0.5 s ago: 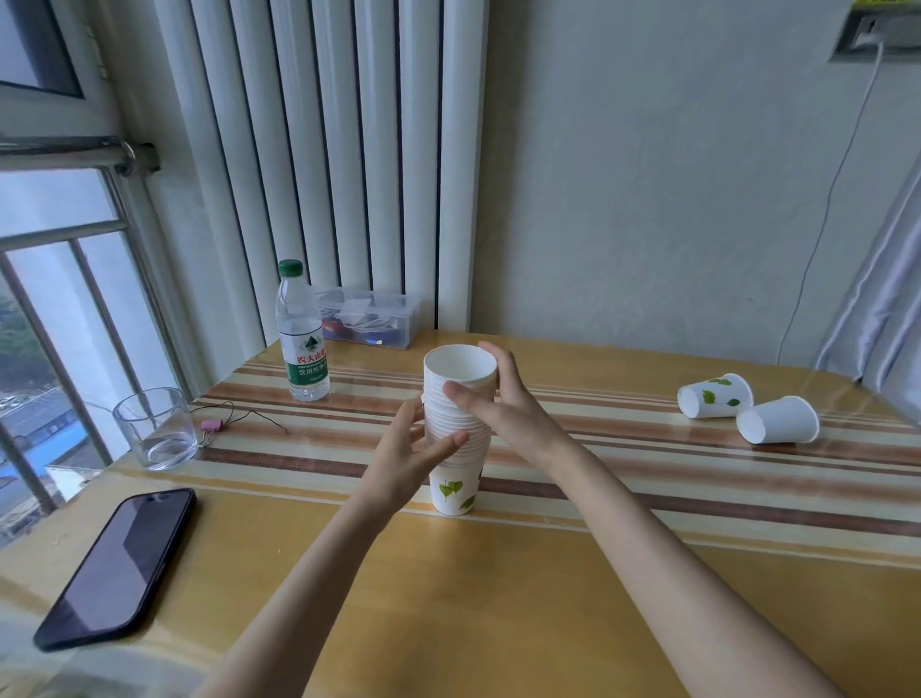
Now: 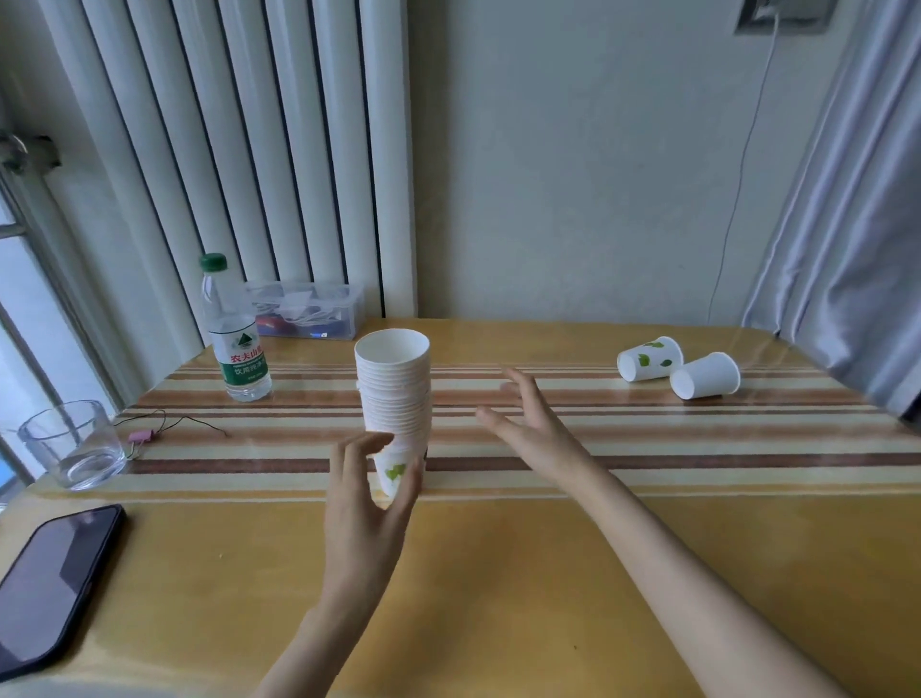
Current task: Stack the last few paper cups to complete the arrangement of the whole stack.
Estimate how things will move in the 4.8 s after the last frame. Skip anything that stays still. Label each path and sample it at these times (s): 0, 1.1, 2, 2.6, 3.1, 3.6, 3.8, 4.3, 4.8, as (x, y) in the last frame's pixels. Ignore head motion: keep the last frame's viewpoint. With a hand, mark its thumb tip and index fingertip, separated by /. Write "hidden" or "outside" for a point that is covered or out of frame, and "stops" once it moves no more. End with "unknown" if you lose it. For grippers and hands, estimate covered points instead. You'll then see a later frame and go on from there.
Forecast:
paper cup with green leaf print: (651, 360) (650, 347) (562, 462) (535, 402) (380, 305) (388, 350) (389, 355) hidden hidden
plain white paper cup: (705, 377) (710, 370) (659, 477) (620, 424) (504, 310) (429, 259) (396, 296) (381, 350) (435, 313)
tall stack of paper cups: (396, 413) (396, 413) (396, 413) (396, 413) (396, 413) (396, 413) (396, 413) (396, 413) (434, 372)
left hand: (421, 460)/(399, 436) (650, 367)/(620, 347) (570, 496)/(529, 484) (563, 420)/(499, 354) (408, 309)/(346, 259) (411, 362)/(361, 314) (412, 399)/(372, 345) (401, 442)/(377, 400) (436, 399)/(426, 362)
right hand: (476, 405)/(499, 364) (733, 371)/(726, 384) (630, 477)/(663, 429) (599, 417)/(651, 368) (493, 302)/(543, 253) (426, 254)/(473, 215) (386, 289)/(427, 249) (376, 358)/(405, 316) (432, 391)/(451, 348)

